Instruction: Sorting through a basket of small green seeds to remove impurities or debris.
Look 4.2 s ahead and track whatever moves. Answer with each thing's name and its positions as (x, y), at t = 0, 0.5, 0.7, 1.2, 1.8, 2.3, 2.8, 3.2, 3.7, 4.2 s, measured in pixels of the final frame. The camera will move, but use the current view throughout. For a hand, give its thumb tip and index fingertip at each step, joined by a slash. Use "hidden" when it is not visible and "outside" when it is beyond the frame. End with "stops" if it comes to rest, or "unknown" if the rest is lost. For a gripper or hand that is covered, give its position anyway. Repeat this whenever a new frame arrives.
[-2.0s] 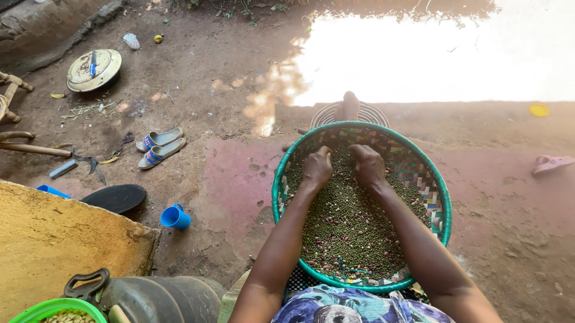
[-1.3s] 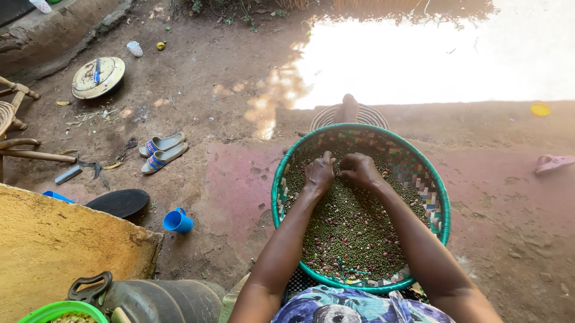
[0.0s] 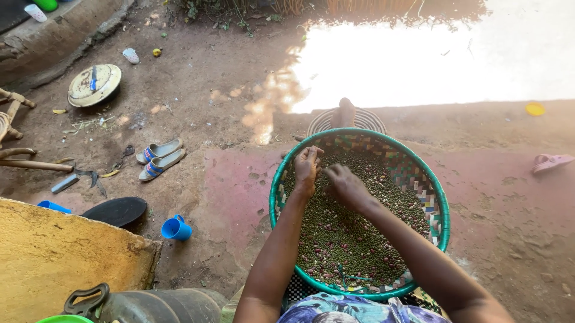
pile of small green seeds: (352, 225) (360, 211) (358, 214) (354, 218) (357, 216) (358, 216) (359, 216) (355, 220) stops
left hand: (313, 146)/(322, 152) (322, 143)/(331, 149) (322, 144)/(331, 149) (326, 146)/(334, 151) (325, 146)/(332, 152) (326, 147)/(334, 153) (326, 148)/(334, 152) (323, 155)/(330, 160) (333, 162)/(333, 162) (338, 177)/(346, 166)
right hand: (326, 192)/(323, 172) (337, 266)/(314, 255) (327, 231)/(302, 221) (368, 198)/(376, 163) (341, 250)/(328, 208) (316, 229)/(316, 218) (372, 253)/(357, 239) (355, 176)/(345, 174) (356, 173)/(353, 166) (366, 162)/(358, 159)

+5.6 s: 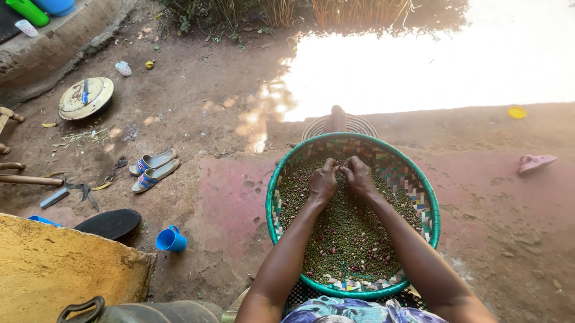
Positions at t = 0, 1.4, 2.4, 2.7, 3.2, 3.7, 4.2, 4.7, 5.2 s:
left hand: (336, 166)/(335, 167) (331, 176)/(327, 168) (327, 166)/(319, 157) (325, 179)/(327, 173) (336, 166)/(343, 176) (332, 169)/(337, 177) (319, 164)/(324, 160) (317, 154)/(326, 161) (323, 164)/(328, 162)
right hand: (339, 168)/(345, 165) (338, 169)/(337, 166) (348, 167)/(350, 160) (339, 178)/(340, 177) (357, 158)/(351, 156) (334, 167)/(324, 158) (331, 187)/(328, 185) (343, 166)/(348, 170) (358, 160)/(352, 159)

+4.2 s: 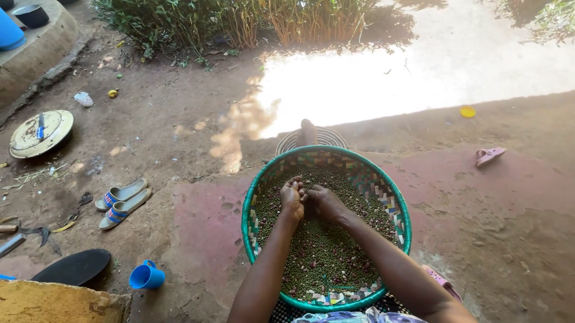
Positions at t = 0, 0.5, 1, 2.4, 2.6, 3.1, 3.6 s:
left hand: (295, 181)/(299, 178) (292, 173)/(301, 179) (299, 181)/(304, 179) (306, 178)/(315, 185) (301, 177)/(313, 185) (287, 174)/(297, 177) (284, 173)/(289, 174)
right hand: (309, 203)/(306, 202) (318, 182)/(323, 185) (332, 174)/(326, 174) (323, 175)/(317, 172) (315, 181)/(310, 176) (324, 187)/(316, 191) (333, 177)/(329, 180)

